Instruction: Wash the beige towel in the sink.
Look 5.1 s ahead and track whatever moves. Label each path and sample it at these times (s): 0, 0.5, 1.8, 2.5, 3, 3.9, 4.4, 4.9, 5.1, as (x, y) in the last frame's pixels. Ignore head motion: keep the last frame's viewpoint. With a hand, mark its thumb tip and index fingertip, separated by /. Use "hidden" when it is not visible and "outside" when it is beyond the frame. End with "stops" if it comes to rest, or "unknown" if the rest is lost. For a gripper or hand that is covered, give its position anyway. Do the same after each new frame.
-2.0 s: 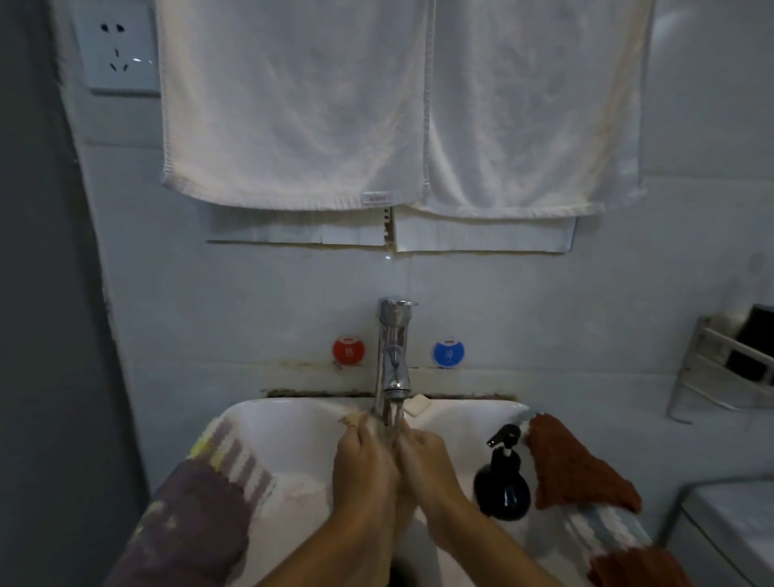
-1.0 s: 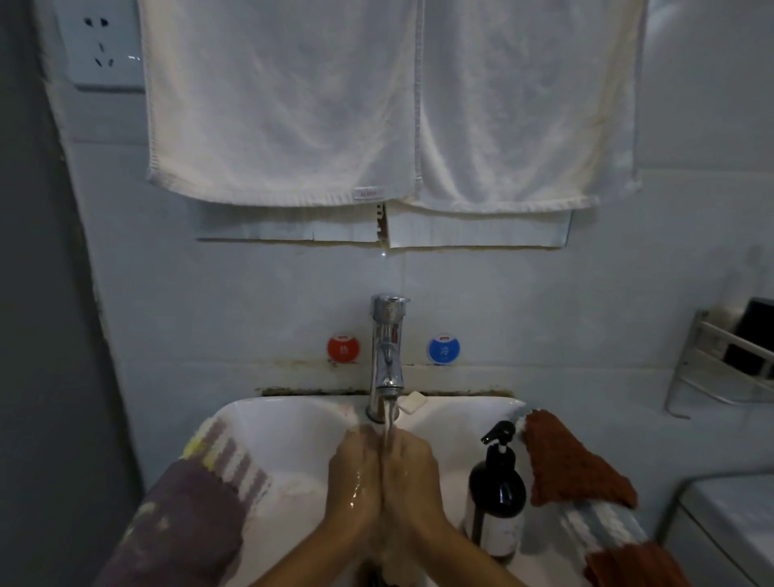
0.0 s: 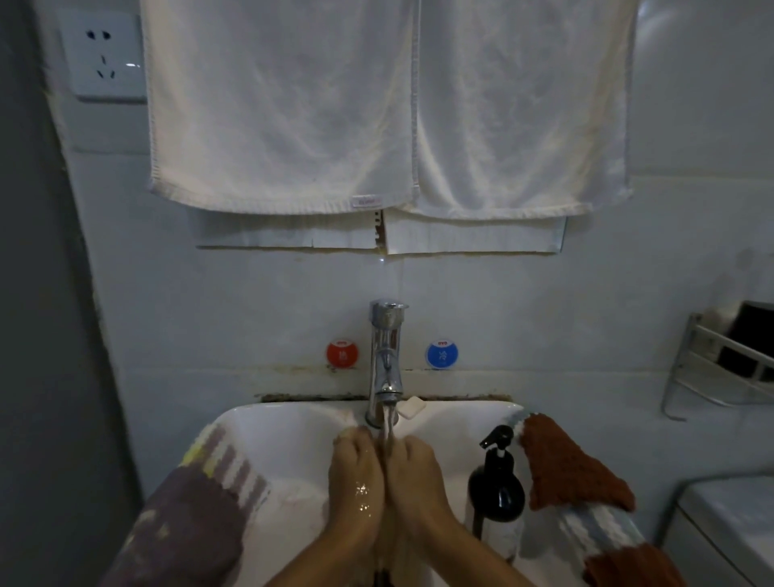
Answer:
beige towel: (388, 539) (400, 520) (369, 455) (386, 521) (393, 515) (367, 472) (379, 463) (376, 448) (383, 452)
left hand: (358, 431)/(379, 447) (353, 431)/(348, 441) (343, 419)/(348, 421) (366, 450)/(388, 468) (373, 442)/(385, 452) (354, 438)/(389, 453) (372, 447)/(393, 458) (368, 433)/(385, 440) (368, 439)/(391, 458)
right hand: (382, 437)/(374, 457) (379, 422)/(377, 432) (390, 414)/(365, 437) (381, 442)/(364, 469) (388, 447)/(376, 461) (370, 427)/(371, 443) (378, 441)/(371, 458) (382, 433)/(366, 446) (386, 440)/(374, 463)

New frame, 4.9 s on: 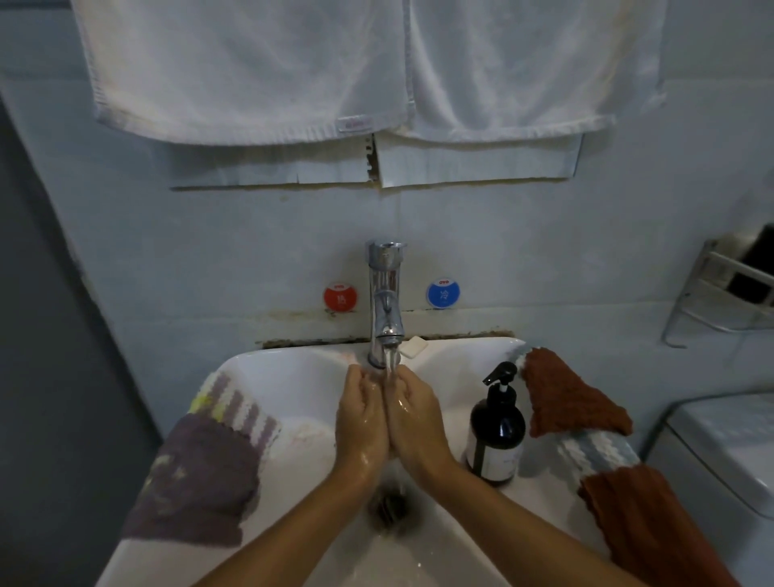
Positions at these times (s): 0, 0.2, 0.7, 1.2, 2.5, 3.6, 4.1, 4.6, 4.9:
beige towel: (380, 387) (386, 391) (372, 432) (373, 461) (392, 495) (387, 485) (388, 477) (392, 440) (402, 443)
left hand: (371, 374)/(388, 380) (372, 379)/(394, 396) (333, 391)/(346, 401) (387, 385)/(395, 400) (369, 395)/(385, 408) (366, 394)/(379, 411) (367, 391)/(384, 405) (341, 383)/(337, 386) (364, 367)/(389, 385)
right hand: (385, 373)/(369, 386) (389, 380)/(378, 401) (383, 378)/(385, 400) (396, 368)/(403, 388) (392, 395)/(376, 417) (388, 383)/(377, 407) (389, 384)/(378, 403) (380, 381)/(383, 384) (390, 397)/(380, 398)

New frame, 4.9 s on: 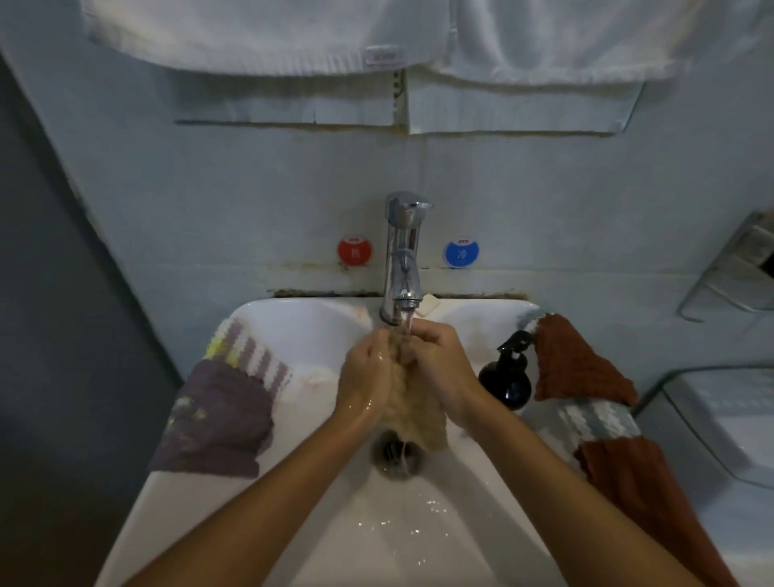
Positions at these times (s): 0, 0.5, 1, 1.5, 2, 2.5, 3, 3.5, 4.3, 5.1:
beige towel: (411, 399) (390, 370) (403, 399) (408, 383) (400, 370) (393, 362) (402, 359) (401, 370) (405, 374) (396, 344)
left hand: (377, 325)/(400, 343) (342, 308)/(369, 334) (376, 348)/(395, 366) (387, 347)/(400, 361) (372, 343)/(389, 356) (374, 343)/(387, 358) (386, 330)/(400, 328) (382, 344)/(398, 361) (374, 350)/(394, 363) (383, 333)/(395, 352)
right hand: (402, 356)/(392, 357) (387, 331)/(375, 359) (390, 340)/(383, 371) (405, 352)/(397, 374) (405, 343)/(391, 367) (398, 342)/(380, 361) (421, 331)/(409, 345) (407, 342)/(397, 366) (430, 271)/(427, 199) (402, 329)/(381, 357)

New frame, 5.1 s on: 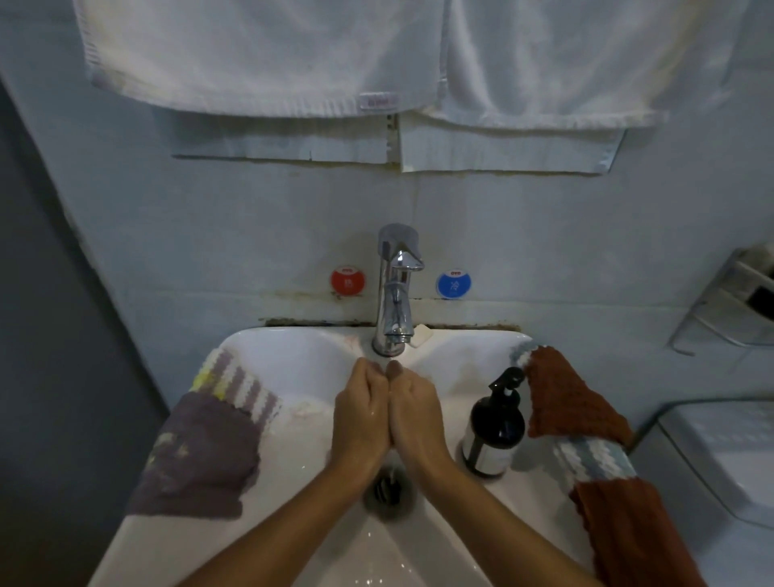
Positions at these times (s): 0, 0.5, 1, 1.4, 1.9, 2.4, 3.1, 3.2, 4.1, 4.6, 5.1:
beige towel: (387, 378) (384, 389) (384, 378) (389, 392) (378, 390) (380, 414) (379, 394) (377, 384) (380, 398) (390, 396) (389, 398)
left hand: (374, 366)/(386, 386) (361, 372)/(377, 389) (379, 372)/(395, 387) (370, 380)/(393, 401) (379, 350)/(364, 329) (345, 323)/(353, 335) (348, 356)/(353, 336) (351, 365)/(350, 338) (363, 357)/(380, 363) (386, 376)/(398, 367) (368, 359)/(382, 359)
right hand: (393, 362)/(372, 391) (394, 376)/(373, 394) (395, 353)/(373, 381) (399, 377)/(390, 400) (394, 385)/(378, 387) (390, 367)/(391, 357) (412, 343)/(402, 340) (402, 354)/(395, 337) (402, 345)/(401, 358) (408, 335)/(401, 344) (413, 343)/(405, 363)

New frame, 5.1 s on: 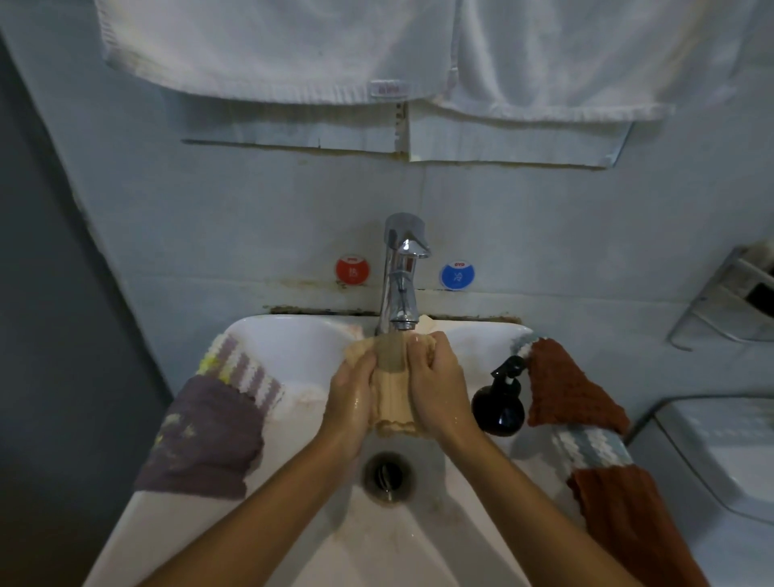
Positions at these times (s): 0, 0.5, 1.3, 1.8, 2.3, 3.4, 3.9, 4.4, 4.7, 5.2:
beige towel: (392, 385) (388, 386) (374, 368) (376, 387) (363, 390) (376, 408) (373, 407) (368, 410) (373, 410) (373, 399)
left hand: (372, 346)/(385, 347) (370, 362)/(391, 383) (342, 368)/(350, 350) (364, 377)/(364, 351) (357, 374)/(355, 355) (364, 413)/(365, 405) (361, 436)/(360, 446) (342, 374)/(354, 381) (353, 420)/(354, 412) (369, 410)/(367, 418)
right hand: (416, 332)/(409, 351) (401, 355)/(384, 387) (398, 357)/(383, 349) (368, 407)/(371, 362) (350, 417)/(368, 404) (366, 427)/(370, 422) (374, 405)/(380, 412) (351, 463)/(384, 437) (366, 416)/(376, 420) (382, 394)/(386, 397)

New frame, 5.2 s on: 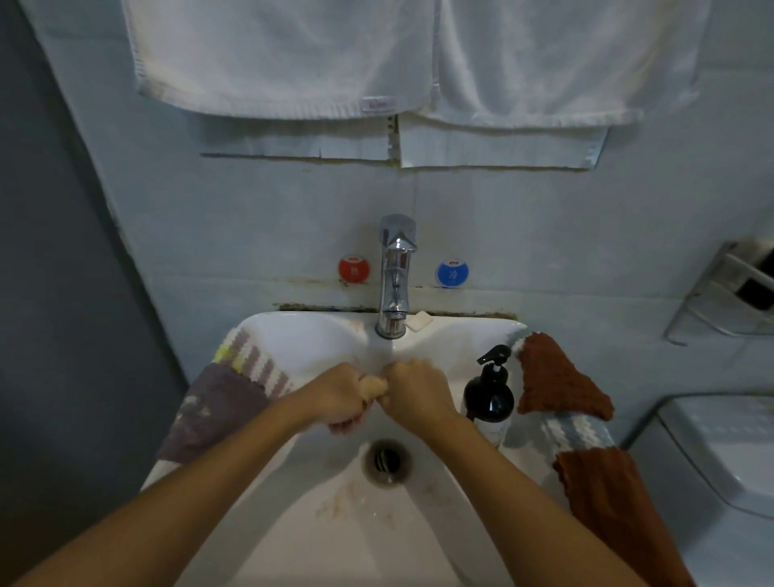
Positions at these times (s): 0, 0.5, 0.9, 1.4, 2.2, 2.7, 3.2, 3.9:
beige towel: (371, 387) (363, 358) (357, 362) (361, 388) (366, 380) (353, 385) (519, 463) (577, 426)
left hand: (367, 397)/(366, 404) (358, 353)/(356, 355) (332, 344)/(344, 348) (357, 348)/(361, 346) (345, 346)/(351, 349) (322, 356)/(321, 359) (352, 364)/(358, 367) (359, 369)/(369, 377)
right hand: (380, 383)/(384, 386) (338, 383)/(367, 362) (367, 360)/(368, 352) (367, 356)/(369, 357) (386, 353)/(382, 340) (394, 338)/(377, 355) (534, 389)/(538, 396) (591, 371)/(600, 363)

